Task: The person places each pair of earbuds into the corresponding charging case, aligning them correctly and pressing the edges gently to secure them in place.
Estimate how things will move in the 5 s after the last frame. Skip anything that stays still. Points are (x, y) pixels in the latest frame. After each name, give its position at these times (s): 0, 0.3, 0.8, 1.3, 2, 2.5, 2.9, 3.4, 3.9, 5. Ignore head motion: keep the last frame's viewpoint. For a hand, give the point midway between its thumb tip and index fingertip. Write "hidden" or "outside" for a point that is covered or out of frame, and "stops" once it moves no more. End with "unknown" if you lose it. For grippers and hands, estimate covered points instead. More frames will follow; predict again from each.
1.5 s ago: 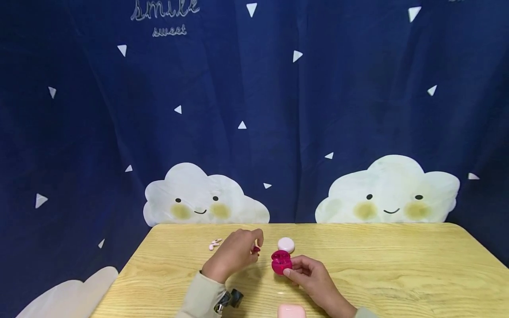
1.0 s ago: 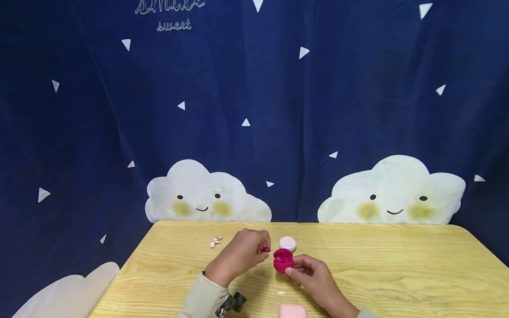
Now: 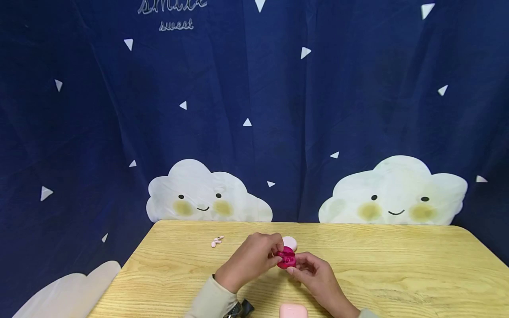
left hand: (283, 255) (285, 258) (285, 260) (288, 260) (290, 260) (289, 259) (289, 262) (292, 266) (292, 264) (277, 249)

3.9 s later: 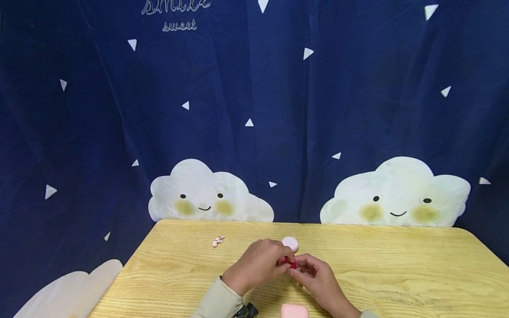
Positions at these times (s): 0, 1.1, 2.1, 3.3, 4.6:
left hand: (294, 264) (279, 249) (283, 257) stops
right hand: (293, 266) (295, 262) (295, 262) (297, 255) (296, 257)

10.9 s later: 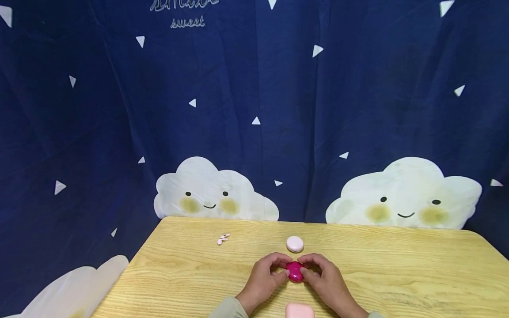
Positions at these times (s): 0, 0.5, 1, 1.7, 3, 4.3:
left hand: (293, 265) (292, 264) (293, 264) (288, 259) (286, 242) (287, 243)
right hand: (301, 264) (302, 263) (303, 262) (307, 257) (309, 242) (308, 243)

